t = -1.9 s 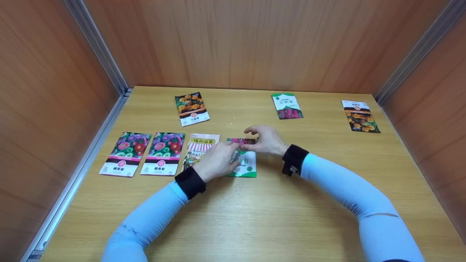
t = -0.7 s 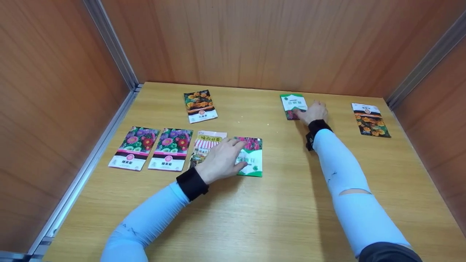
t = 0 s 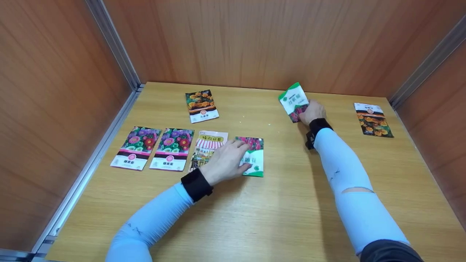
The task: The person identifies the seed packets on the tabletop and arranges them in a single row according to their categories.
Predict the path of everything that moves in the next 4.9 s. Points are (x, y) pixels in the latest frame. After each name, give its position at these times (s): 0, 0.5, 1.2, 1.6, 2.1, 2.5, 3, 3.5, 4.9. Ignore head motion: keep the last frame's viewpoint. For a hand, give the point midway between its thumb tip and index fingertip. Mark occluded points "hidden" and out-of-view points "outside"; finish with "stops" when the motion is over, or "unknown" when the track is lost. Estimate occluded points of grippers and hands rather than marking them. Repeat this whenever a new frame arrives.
green and white seed packet with pink flowers: (295, 103) (291, 102) (269, 121) (269, 135) (273, 140) (286, 148) (287, 158) stops
left hand: (248, 157) (251, 161) (252, 126) (255, 132) (259, 136) (252, 134) (236, 127) (227, 131) (199, 105)
right hand: (301, 109) (293, 106) (271, 117) (268, 122) (276, 134) (288, 140) (288, 143) (288, 145) (297, 126)

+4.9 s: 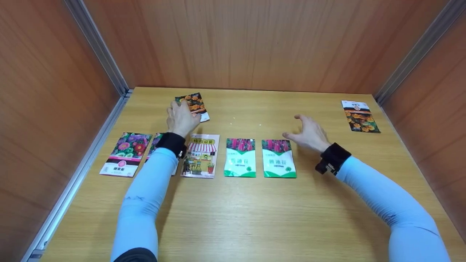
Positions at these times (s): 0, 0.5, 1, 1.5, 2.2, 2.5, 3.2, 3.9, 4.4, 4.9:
orange marigold seed packet: (192, 108) (193, 108) (191, 108) (194, 103) (227, 96) (246, 101) (286, 119) (314, 143) (315, 157) (315, 158)
left hand: (189, 108) (185, 103) (183, 107) (186, 107) (216, 97) (236, 102) (274, 117) (304, 150) (304, 165) (304, 165)
right hand: (287, 125) (283, 126) (280, 128) (275, 129) (271, 128) (270, 126) (292, 124) (318, 145) (322, 160) (323, 160)

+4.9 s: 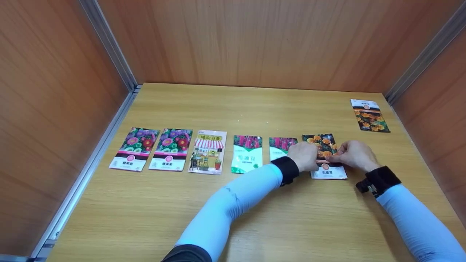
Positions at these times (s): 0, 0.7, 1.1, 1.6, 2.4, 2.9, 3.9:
left hand: (312, 164) (298, 156) (268, 141) (253, 138) (254, 142) (252, 144) unknown
right hand: (332, 158) (327, 157) (334, 139) (365, 113) (374, 122) (376, 122) unknown

